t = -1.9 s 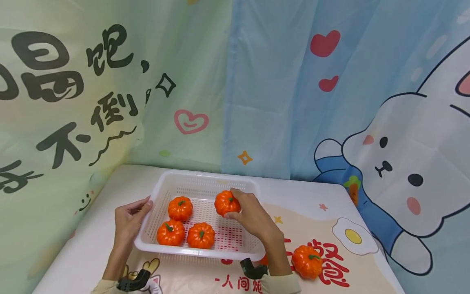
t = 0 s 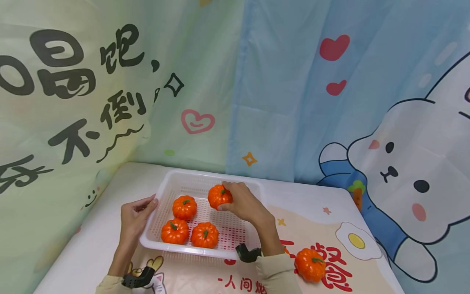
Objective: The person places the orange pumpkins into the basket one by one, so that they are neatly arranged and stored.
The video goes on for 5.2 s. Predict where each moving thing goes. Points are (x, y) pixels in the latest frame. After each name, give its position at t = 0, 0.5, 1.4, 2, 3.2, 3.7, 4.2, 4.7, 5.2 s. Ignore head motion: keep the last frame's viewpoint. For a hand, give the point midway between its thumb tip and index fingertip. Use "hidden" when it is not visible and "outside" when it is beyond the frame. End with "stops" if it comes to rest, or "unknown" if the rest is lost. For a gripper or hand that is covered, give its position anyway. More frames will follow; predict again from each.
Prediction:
small orange pumpkin: (220, 197) (218, 200) (214, 208) stops
right hand: (225, 197) (224, 199) (220, 207) (218, 208) (223, 203) (235, 203) (254, 207) (268, 213) (279, 224)

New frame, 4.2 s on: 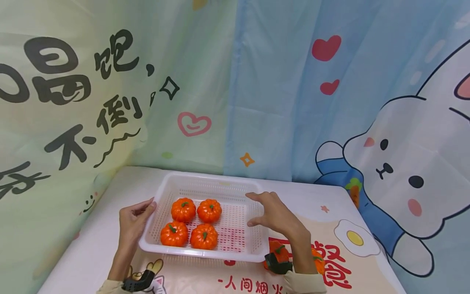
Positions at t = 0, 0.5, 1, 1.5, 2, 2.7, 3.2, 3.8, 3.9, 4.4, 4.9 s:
orange pumpkin: (276, 256) (276, 256) (276, 256) (276, 256) (277, 256) (277, 256) (281, 253) (284, 250) (285, 249) (287, 247) (289, 244)
right hand: (252, 207) (266, 212) (277, 224) (278, 240) (276, 249) (276, 249) (280, 247) (283, 246) (284, 245) (287, 243) (289, 240)

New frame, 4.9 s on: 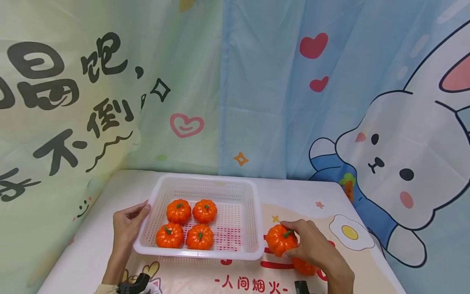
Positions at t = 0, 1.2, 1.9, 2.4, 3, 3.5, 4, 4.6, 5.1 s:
orange pumpkin: (281, 240) (278, 234) (270, 229) (259, 228) (248, 226) (239, 228) (236, 231) (234, 234) (231, 237)
right hand: (285, 237) (281, 231) (274, 227) (264, 226) (252, 225) (244, 226) (240, 229) (238, 232) (236, 234)

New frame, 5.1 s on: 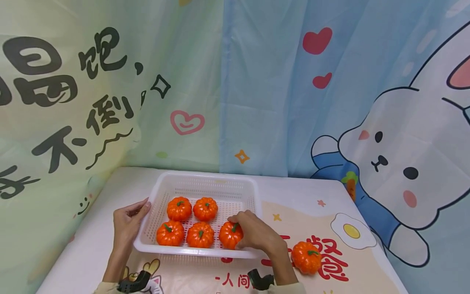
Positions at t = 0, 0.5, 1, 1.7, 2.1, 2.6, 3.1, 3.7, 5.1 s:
orange pumpkin: (306, 258) (306, 258) (306, 258) (306, 258) (306, 258) (306, 258) (306, 258) (306, 258) (306, 244)
right hand: (237, 232) (236, 234) (235, 234) (239, 230) (251, 222) (278, 223) (296, 233) (304, 248) (303, 247)

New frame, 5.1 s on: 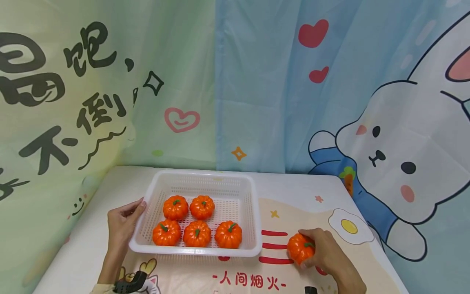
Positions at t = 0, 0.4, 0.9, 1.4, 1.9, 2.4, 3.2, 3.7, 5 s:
orange pumpkin: (300, 248) (298, 245) (296, 239) (291, 233) (286, 227) (274, 217) (250, 208) (237, 204) (229, 204)
right hand: (301, 244) (300, 241) (297, 235) (293, 229) (288, 223) (278, 213) (255, 205) (244, 201) (236, 202)

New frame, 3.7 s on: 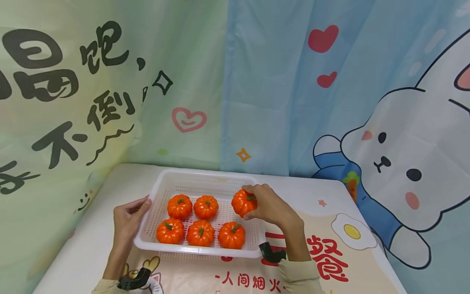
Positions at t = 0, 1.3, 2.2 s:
orange pumpkin: (245, 203) (237, 203) (233, 209)
right hand: (248, 202) (240, 203) (238, 206)

